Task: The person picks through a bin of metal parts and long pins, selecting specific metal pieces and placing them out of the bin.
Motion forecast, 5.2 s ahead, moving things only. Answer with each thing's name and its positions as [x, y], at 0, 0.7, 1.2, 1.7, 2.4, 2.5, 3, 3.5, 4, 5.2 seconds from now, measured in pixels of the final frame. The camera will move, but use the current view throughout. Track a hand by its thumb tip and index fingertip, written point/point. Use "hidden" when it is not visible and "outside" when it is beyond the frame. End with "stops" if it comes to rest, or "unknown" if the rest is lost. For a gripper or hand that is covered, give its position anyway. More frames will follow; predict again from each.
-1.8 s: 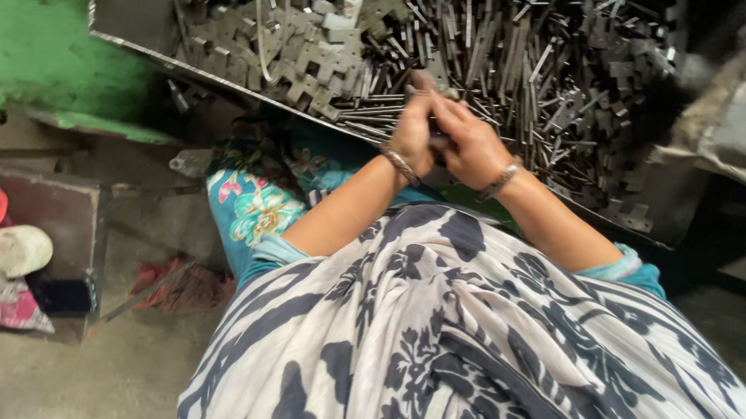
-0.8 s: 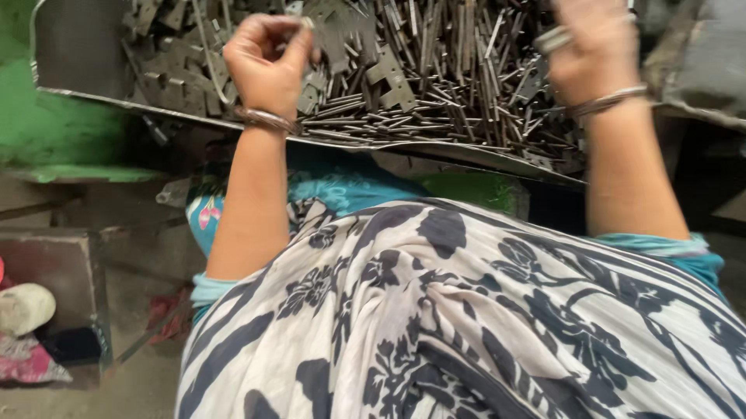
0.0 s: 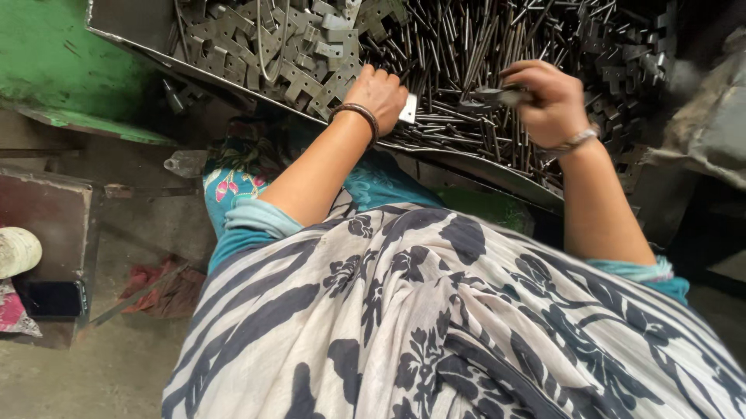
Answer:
silver notched hinge plate: [401, 106] [432, 114] [649, 77] [708, 100] outside outside outside outside hidden hidden
gray notched hinge plate: [495, 97] [439, 113] [653, 78] [714, 103] outside outside outside outside hidden hidden
steel hinge plate with holes: hidden hidden hidden [381, 97] [404, 107] [406, 106] [408, 104] stops
left hand: [389, 105]/[391, 97] [414, 81]/[436, 86] [403, 107]/[376, 79] [371, 107]/[363, 98] [395, 110]/[391, 104] stops
right hand: [506, 93]/[506, 84] [457, 129]/[456, 99] [662, 105]/[684, 73] unknown

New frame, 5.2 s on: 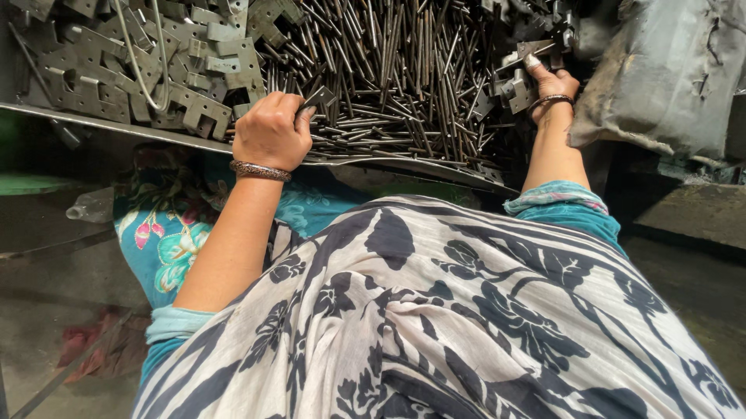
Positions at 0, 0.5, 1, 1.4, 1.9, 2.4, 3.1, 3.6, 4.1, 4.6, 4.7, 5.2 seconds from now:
steel hinge plate with holes: [316, 101] [313, 100] [312, 93] [306, 97] [308, 97] [306, 94] [304, 93] [304, 89] [305, 95] [307, 91] [310, 92] [313, 94]
handful of steel hinge plates: [519, 73] [488, 25] [406, 68] stops
handful of shiny hinge plates: hidden hidden hidden hidden hidden hidden hidden [509, 148] [520, 135] hidden hidden hidden
left hand: [308, 110]/[300, 107] [308, 110]/[297, 108] [303, 103]/[294, 99] [298, 106]/[288, 103] [295, 109]/[286, 108] [295, 106]/[287, 105] [292, 106]/[283, 105] [291, 101]/[284, 101] [298, 106]/[286, 104] stops
right hand: [532, 61]/[542, 66] outside [444, 70]/[460, 36] [531, 164]/[543, 112] [520, 156]/[552, 97] [516, 153]/[540, 110] [523, 159]/[523, 129] [515, 143]/[515, 116] [516, 126]/[521, 105] [501, 51]/[509, 38] [493, 78]/[509, 61] [495, 95]/[512, 75]

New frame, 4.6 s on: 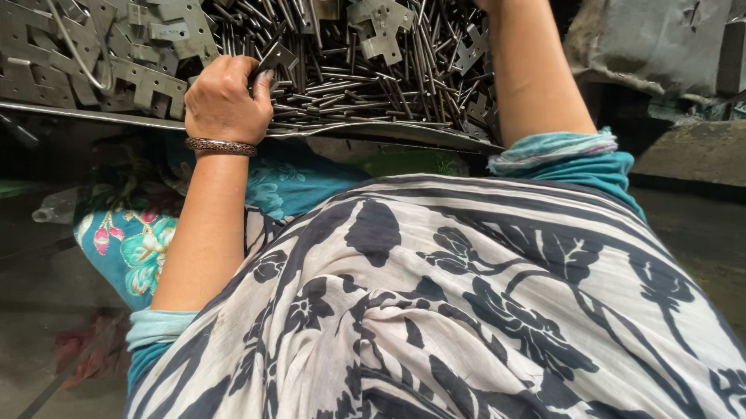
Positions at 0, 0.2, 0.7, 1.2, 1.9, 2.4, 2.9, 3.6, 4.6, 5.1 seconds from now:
steel hinge plate: hidden hidden [476, 54] [493, 38] hidden hidden hidden hidden hidden hidden
right hand: outside [478, 32]/[494, 12] [481, 51]/[498, 28] [499, 87]/[509, 36] [492, 122]/[504, 83] [502, 135]/[496, 103] [513, 126]/[496, 101] [495, 78]/[506, 56] [504, 97]/[502, 83] [458, 123]/[457, 74]

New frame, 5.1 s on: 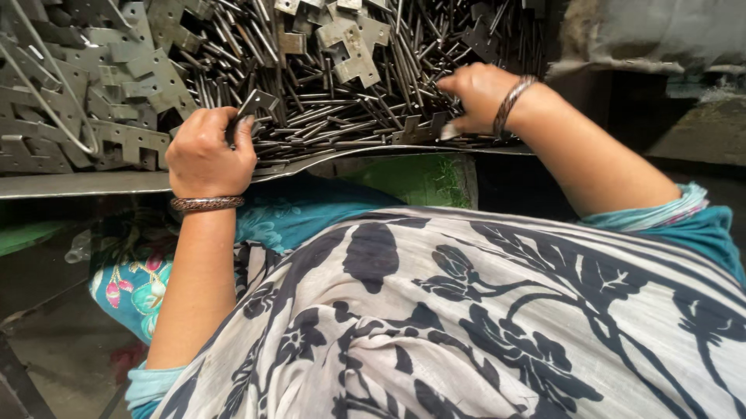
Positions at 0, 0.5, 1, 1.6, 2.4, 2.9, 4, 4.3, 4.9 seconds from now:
steel hinge plate with holes: [255, 106] [250, 104] [253, 107] [257, 108] [258, 111] [264, 114] stops
tarnished hinge plate: [425, 128] [425, 128] [457, 50] hidden hidden hidden hidden hidden hidden
left hand: [245, 119]/[234, 118] [242, 118]/[230, 118] [245, 118]/[233, 118] [256, 120]/[242, 115] [256, 123]/[246, 121] [256, 126]/[245, 126] [264, 127]/[252, 123] stops

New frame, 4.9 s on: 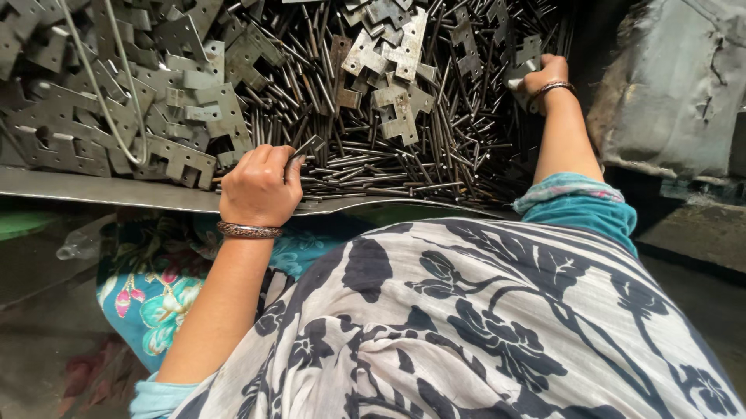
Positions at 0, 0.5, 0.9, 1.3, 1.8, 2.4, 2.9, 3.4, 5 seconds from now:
steel hinge plate with holes: [305, 149] [287, 140] [280, 143] [266, 140] [162, 115] [240, 157] [261, 165] [263, 142] hidden
left hand: [299, 160]/[290, 155] [284, 156]/[273, 153] [267, 154]/[258, 157] [252, 150]/[243, 150] [151, 127]/[141, 118] [237, 161]/[239, 147] [275, 175]/[254, 162] [269, 140]/[263, 133] [219, 110]/[211, 103]
right hand: [516, 84]/[528, 67] [512, 108]/[514, 89] [494, 132]/[503, 109] [507, 173]/[509, 147] [476, 132]/[477, 124] [517, 189]/[519, 166] [518, 189]/[506, 180] [447, 148]/[452, 127] [556, 70]/[574, 41]

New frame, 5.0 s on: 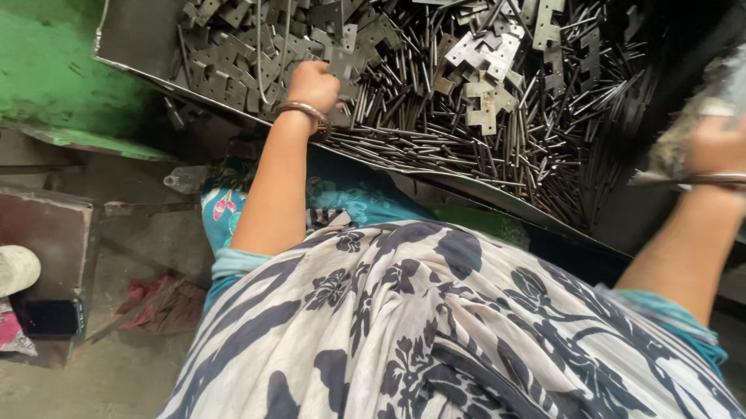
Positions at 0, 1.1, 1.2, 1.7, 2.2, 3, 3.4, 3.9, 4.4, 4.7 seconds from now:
bright notched hinge plate: [338, 87] [374, 90] [388, 103] [534, 76] hidden hidden outside outside hidden hidden
dull notched hinge plate: hidden [498, 96] [474, 108] [534, 82] hidden hidden outside outside hidden hidden
gray steel hinge plate: hidden hidden hidden hidden hidden hidden [322, 70] [302, 92] [386, 104] [424, 120]
left hand: [341, 79]/[335, 73] [402, 61]/[406, 55] [415, 75]/[425, 64] [424, 88]/[400, 54] [334, 73]/[339, 40] [375, 93]/[372, 83] [326, 87]/[320, 62] [303, 94]/[300, 73] [386, 105]/[403, 88] [418, 92]/[435, 100]
right hand: [655, 100]/[677, 75] [529, 85]/[544, 54] [507, 89]/[523, 48] [552, 93]/[554, 62] unknown

